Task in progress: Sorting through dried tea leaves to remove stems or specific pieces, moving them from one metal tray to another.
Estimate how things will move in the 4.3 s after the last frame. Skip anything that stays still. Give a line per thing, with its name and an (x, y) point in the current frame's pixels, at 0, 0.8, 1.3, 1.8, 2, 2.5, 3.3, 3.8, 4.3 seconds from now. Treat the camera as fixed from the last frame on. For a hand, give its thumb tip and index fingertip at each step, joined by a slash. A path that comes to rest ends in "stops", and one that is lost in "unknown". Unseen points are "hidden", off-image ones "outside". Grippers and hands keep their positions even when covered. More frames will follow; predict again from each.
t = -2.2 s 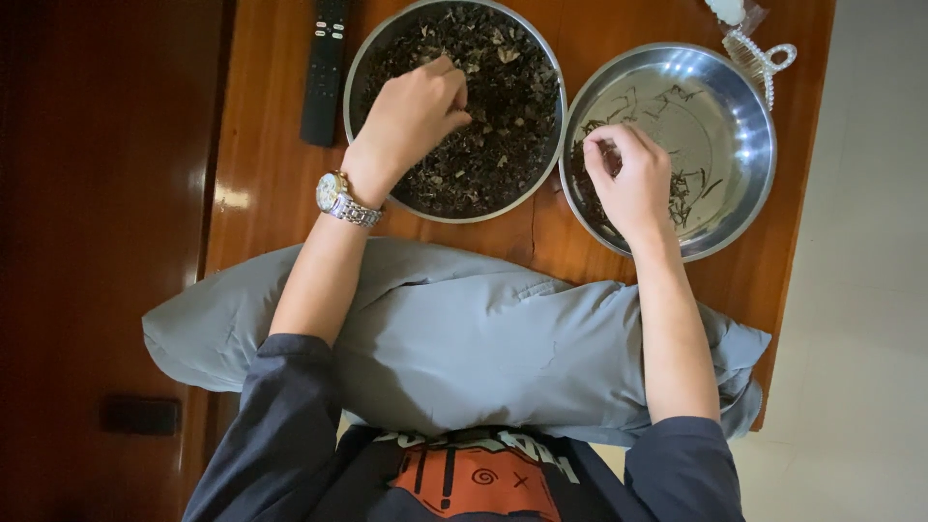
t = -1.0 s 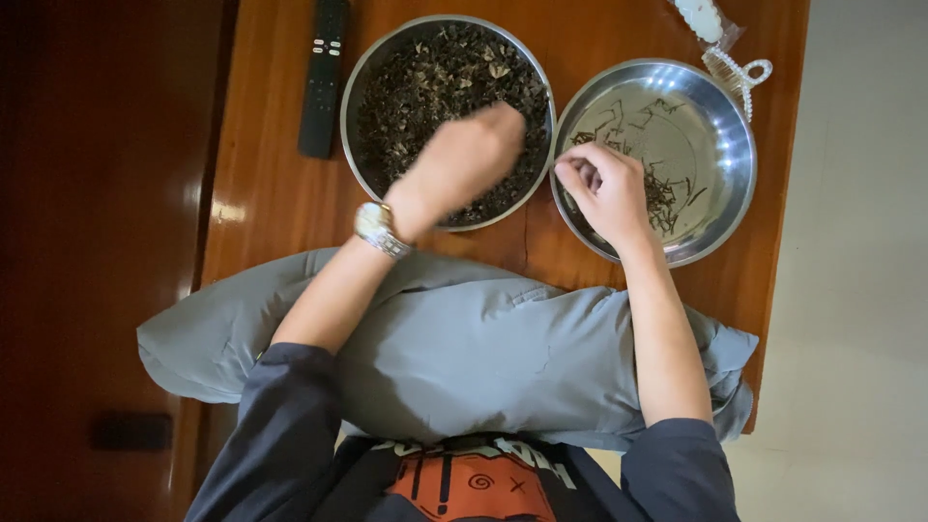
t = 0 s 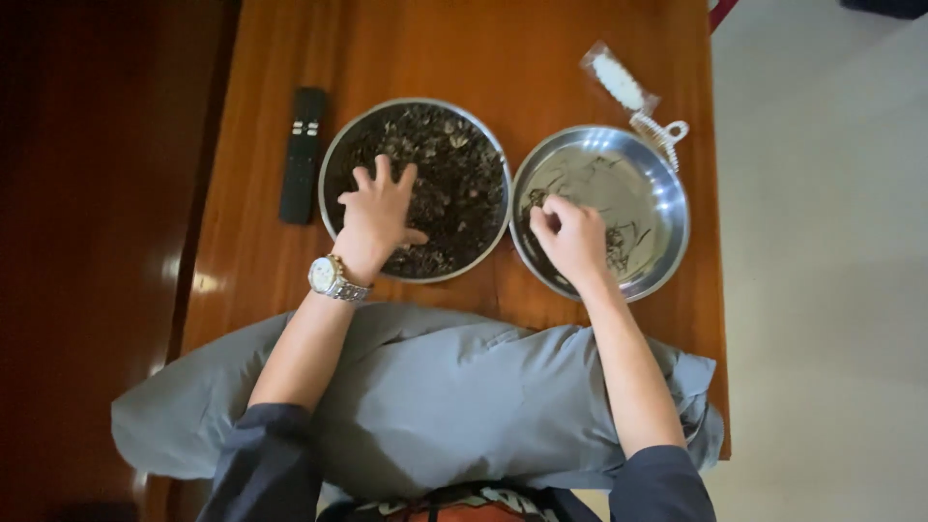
left hand: (423, 243)/(409, 172) (399, 203)/(415, 177) (394, 179)/(398, 159) (397, 197)/(395, 201) (394, 185)/(395, 195) (414, 177)/(412, 188) (471, 214)/(485, 208) (494, 219)/(499, 221) (506, 214)/(505, 215)
right hand: (530, 213)/(545, 224) (523, 211)/(538, 223) (529, 207)/(540, 227) (528, 208)/(541, 228) (527, 207)/(540, 227) (522, 211)/(525, 222) (506, 223)/(503, 217) (510, 220)/(505, 219) (516, 213)/(516, 216)

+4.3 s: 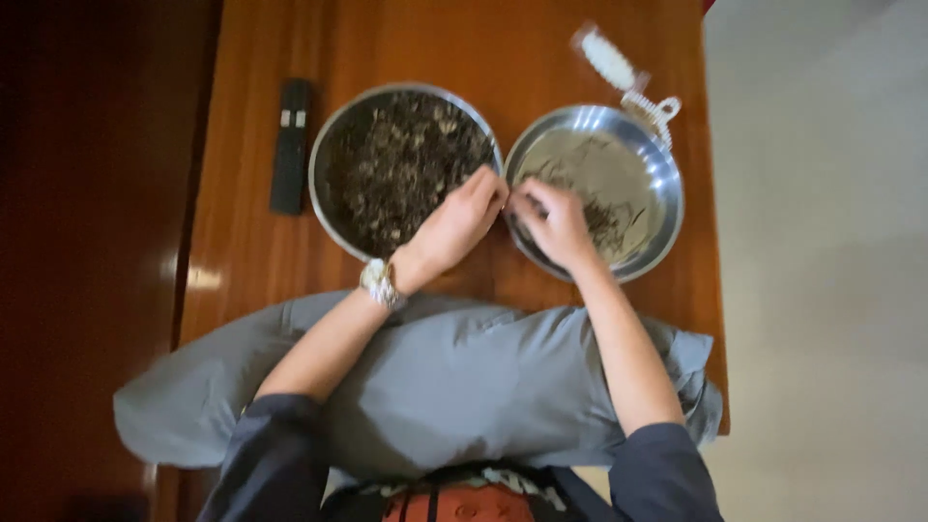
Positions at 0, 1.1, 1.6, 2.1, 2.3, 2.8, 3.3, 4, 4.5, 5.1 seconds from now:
left hand: (500, 197)/(500, 198) (435, 167)/(428, 171) (408, 191)/(419, 200) (420, 191)/(426, 193) (422, 191)/(426, 186) (420, 185)/(429, 175) (482, 204)/(488, 199) (494, 200)/(487, 203) (466, 179)/(456, 186) (503, 209)/(487, 211)
right hand: (510, 195)/(511, 199) (536, 183)/(556, 218) (535, 187)/(544, 211) (523, 195)/(533, 191) (524, 195)/(532, 195) (517, 198)/(520, 197) (501, 203)/(500, 199) (507, 199)/(504, 200) (532, 186)/(541, 202) (507, 204)/(502, 200)

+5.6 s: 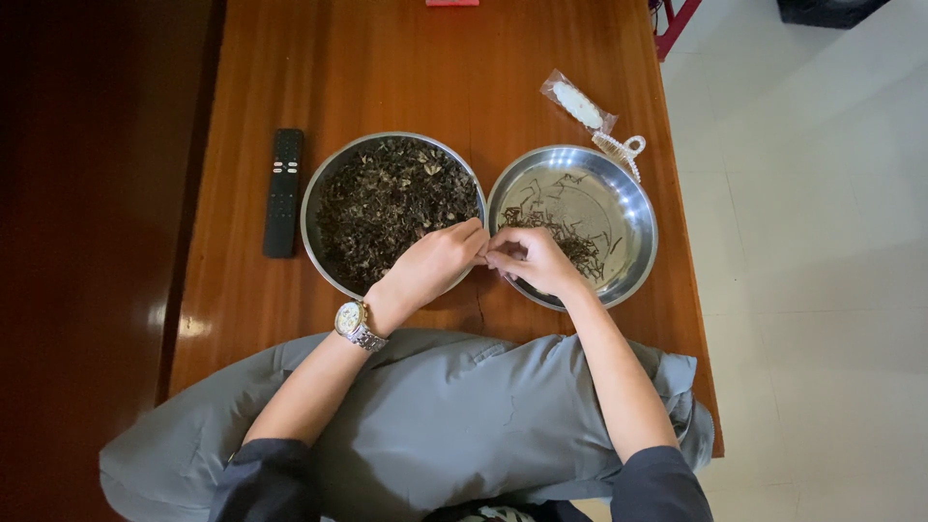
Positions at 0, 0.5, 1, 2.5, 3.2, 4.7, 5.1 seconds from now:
left hand: (482, 255)/(471, 255) (427, 214)/(427, 214) (410, 249)/(403, 195) (396, 220)/(394, 198) (385, 221)/(367, 212) (357, 207)/(358, 218) (375, 196)/(356, 216)
right hand: (489, 259)/(485, 254) (505, 228)/(512, 229) (504, 231)/(510, 233) stops

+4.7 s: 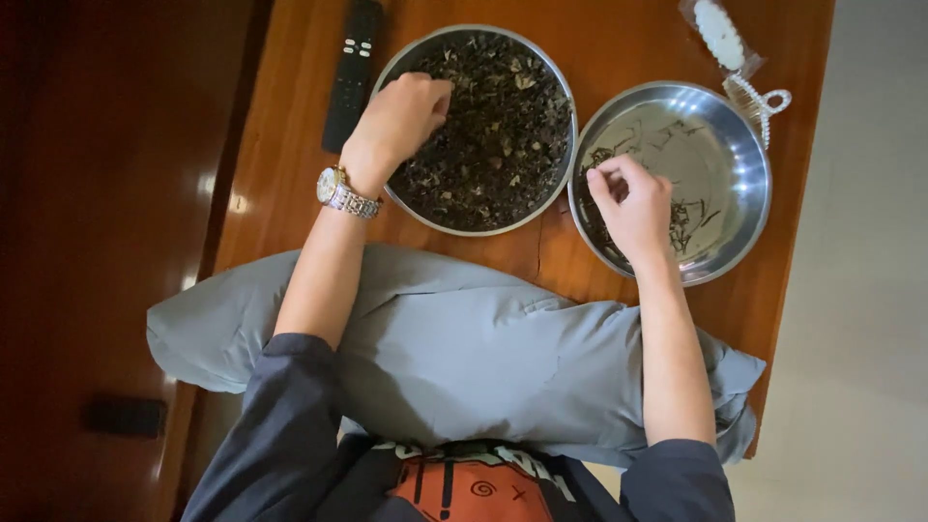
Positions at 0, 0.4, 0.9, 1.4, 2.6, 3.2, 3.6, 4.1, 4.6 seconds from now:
left hand: (432, 109)/(431, 121) (454, 99)/(428, 119) (414, 117)/(430, 124) (444, 110)/(429, 124) (470, 141)/(473, 106) (471, 141)/(468, 126) (474, 136)/(470, 126) (481, 132)/(466, 129) (471, 117)/(466, 124)

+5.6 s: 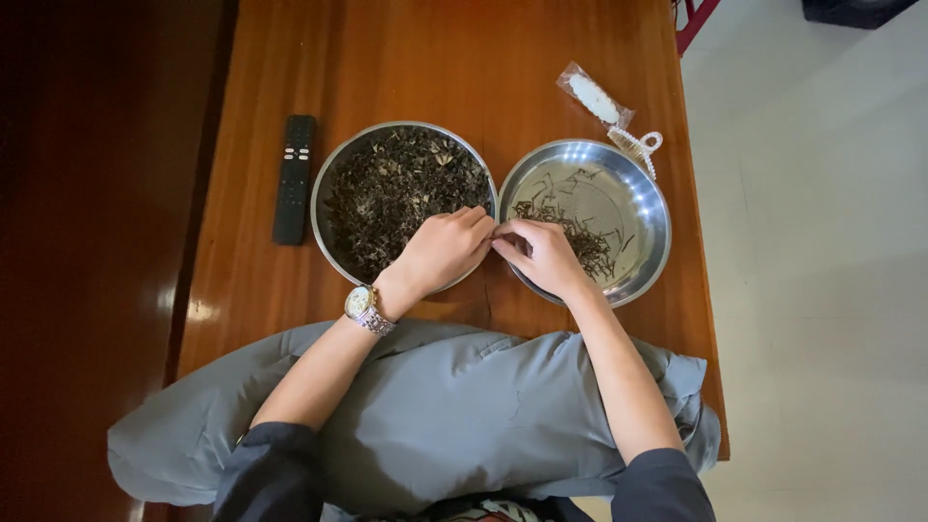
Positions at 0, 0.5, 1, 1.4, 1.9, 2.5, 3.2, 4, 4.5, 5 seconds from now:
dried tea leaf with stem: hidden hidden hidden hidden hidden hidden hidden (452, 210) (506, 237) hidden
left hand: (488, 237)/(481, 240) (487, 244)/(479, 238) (409, 245)/(392, 212) (404, 240)/(391, 214) (391, 199)/(393, 205) (412, 219)/(408, 210) (402, 207)/(398, 202) (442, 214)/(447, 210) (486, 235)/(491, 242) (470, 225)/(471, 197)
right hand: (495, 241)/(492, 236) (498, 235)/(498, 234) (519, 224)/(530, 234) (512, 224)/(520, 229) (517, 220)/(522, 231) (512, 224)/(517, 228) (514, 225)/(520, 231) (505, 230)/(508, 229) (491, 243)/(496, 242) (515, 222)/(515, 228)

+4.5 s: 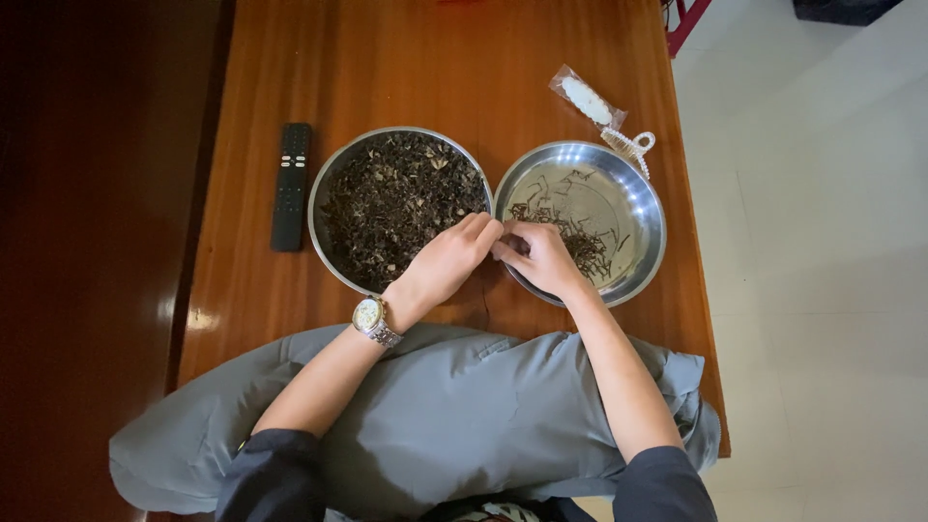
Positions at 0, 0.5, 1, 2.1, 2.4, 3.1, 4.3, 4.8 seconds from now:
left hand: (481, 238)/(485, 245) (465, 228)/(465, 201) (407, 223)/(410, 190) (388, 204)/(375, 200) (398, 213)/(394, 206) (404, 202)/(391, 198) (476, 237)/(482, 242) (474, 235)/(486, 236)
right hand: (486, 246)/(491, 244) (510, 225)/(510, 230) (513, 225)/(525, 238) (517, 219)/(528, 238) (513, 224)/(524, 232) (512, 224)/(525, 236) (489, 242)/(491, 233) (491, 239)/(497, 240)

